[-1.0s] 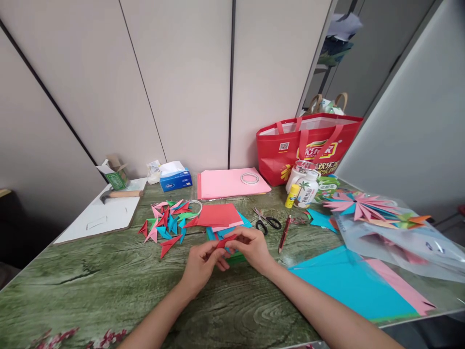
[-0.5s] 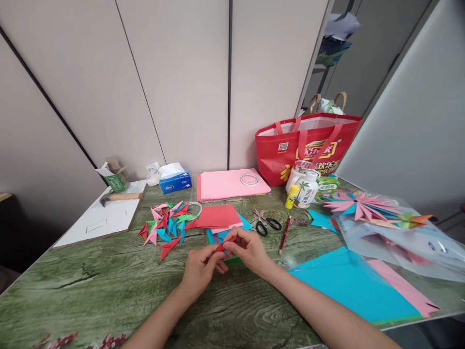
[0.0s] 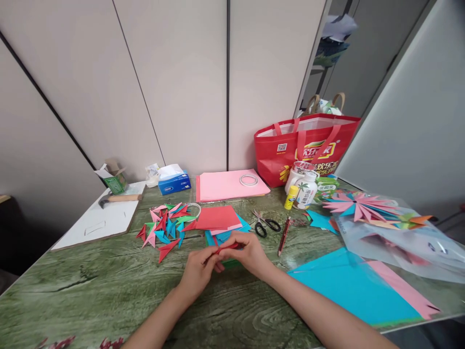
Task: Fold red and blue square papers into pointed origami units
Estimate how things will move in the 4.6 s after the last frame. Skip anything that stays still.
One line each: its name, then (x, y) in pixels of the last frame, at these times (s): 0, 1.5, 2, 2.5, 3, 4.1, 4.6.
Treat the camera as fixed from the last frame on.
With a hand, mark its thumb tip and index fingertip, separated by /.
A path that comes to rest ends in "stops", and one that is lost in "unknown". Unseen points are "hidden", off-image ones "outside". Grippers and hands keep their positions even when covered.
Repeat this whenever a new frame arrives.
folded red origami unit: (224, 248) (155, 247) stops
red square paper sheet: (215, 217) (216, 218) (217, 222) (219, 213) (212, 233) stops
left hand: (221, 255)/(228, 257) (197, 229)/(191, 222) (207, 236)/(208, 238) stops
right hand: (219, 254)/(223, 253) (236, 238)/(224, 233) (230, 238)/(224, 234) (245, 222)/(245, 212) (237, 229)/(230, 225) (234, 234)/(223, 229) (240, 245)/(220, 228)

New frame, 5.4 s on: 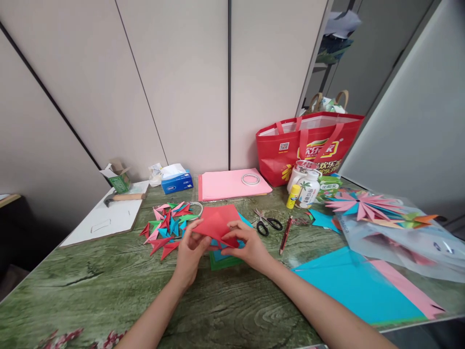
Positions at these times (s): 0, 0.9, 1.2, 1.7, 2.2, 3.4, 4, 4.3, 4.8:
red square paper sheet: (217, 227) (220, 230) (217, 235) (218, 238) stops
left hand: (212, 237)/(202, 217) (218, 243)/(209, 238) (214, 240)/(205, 235) (213, 239)/(206, 226) (216, 241)/(212, 231) (216, 242)/(215, 233) stops
right hand: (222, 252)/(222, 240) (224, 243)/(225, 236) (227, 238)/(230, 231) (225, 240)/(225, 230) stops

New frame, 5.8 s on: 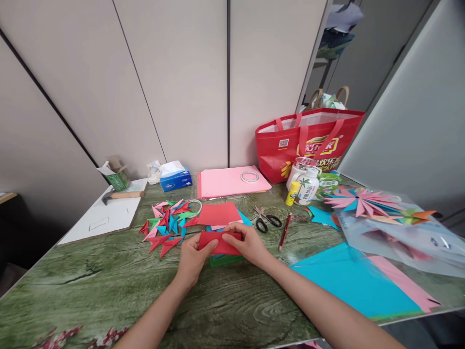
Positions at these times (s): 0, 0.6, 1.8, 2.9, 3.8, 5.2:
red square paper sheet: (219, 242) (221, 242) (223, 242) (224, 235) (224, 231) (222, 235)
left hand: (218, 241)/(217, 238) (225, 249)/(223, 239) (223, 246)/(220, 226) (219, 245)/(223, 234) (217, 243)/(220, 230) (220, 248)/(224, 236)
right hand: (224, 237)/(224, 236) (227, 234)/(227, 239) (227, 232)/(227, 238) (226, 248)/(225, 223) (226, 244)/(228, 237) (227, 240)/(228, 231)

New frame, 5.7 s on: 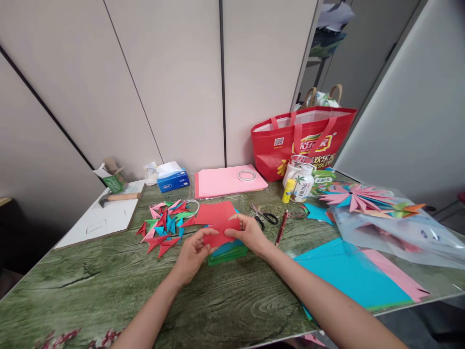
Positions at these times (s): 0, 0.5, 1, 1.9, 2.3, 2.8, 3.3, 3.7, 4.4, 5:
red square paper sheet: (220, 232) (217, 220) (213, 231) (212, 228) (217, 224) (217, 231) (218, 234) (216, 234) (214, 227) (210, 239)
left hand: (215, 246)/(217, 234) (213, 234)/(210, 222) (214, 236)/(214, 224) (206, 236)/(206, 225) (210, 235)/(216, 229) (217, 240)/(213, 230) (217, 241)/(216, 233) (214, 238)/(212, 234) (202, 234)/(203, 220) (205, 235)/(203, 229)
right hand: (224, 233)/(228, 224) (227, 227)/(232, 224) (219, 246)/(217, 226) (229, 235)/(225, 227) (225, 235)/(224, 233) (222, 238)/(226, 228) (222, 237)/(225, 222) (224, 233)/(226, 222) (233, 227)/(229, 228) (255, 217)/(249, 209)

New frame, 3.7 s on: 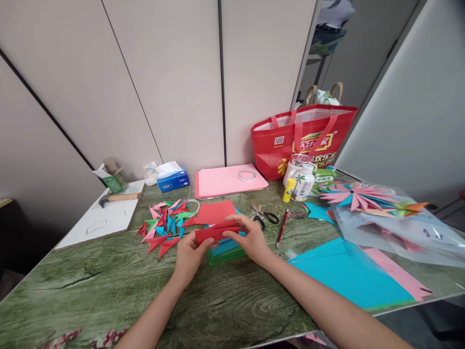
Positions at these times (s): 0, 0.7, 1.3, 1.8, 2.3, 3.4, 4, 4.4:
red square paper sheet: (217, 234) (214, 227) (211, 239) (209, 234) (202, 230) stops
black-handled scissors: (262, 215) (262, 215) (258, 210) (257, 215) (234, 226) (234, 231) stops
left hand: (215, 239)/(212, 234) (202, 234)/(203, 220) (206, 235)/(203, 229) (203, 232)/(201, 226) (197, 228)/(195, 222) (199, 231)/(199, 226) stops
right hand: (224, 233)/(226, 222) (234, 227)/(229, 228) (256, 216)/(249, 209) (267, 216)/(263, 210) (227, 240)/(221, 221) (225, 246)/(224, 237) stops

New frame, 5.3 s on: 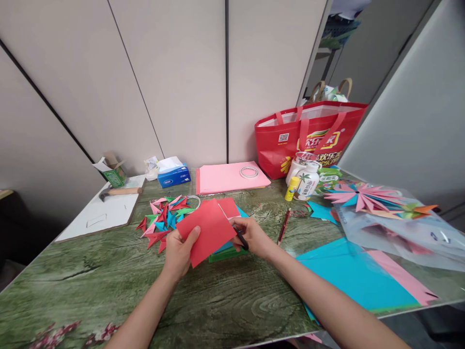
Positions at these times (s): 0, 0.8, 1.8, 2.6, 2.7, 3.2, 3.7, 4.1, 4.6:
red square paper sheet: (207, 231) (210, 234) (212, 233) (215, 224) (214, 225) (218, 232) (217, 233) (217, 232) (210, 222)
black-handled scissors: (237, 232) (238, 232) (261, 215) (267, 216) stops
left hand: (202, 228)/(202, 225) (205, 231)/(205, 228) (204, 230)/(205, 224) (216, 237)/(214, 223) (214, 234)/(213, 226) (221, 241)/(217, 231) (220, 240)/(213, 231) (219, 240)/(213, 228) (213, 234)/(205, 225)
right hand: (224, 242)/(227, 235) (227, 240)/(227, 234) (264, 214)/(263, 215) (225, 233)/(230, 224) (224, 235)/(230, 219) (222, 238)/(224, 225) (223, 243)/(223, 217) (225, 242)/(224, 217) (232, 228)/(232, 210)

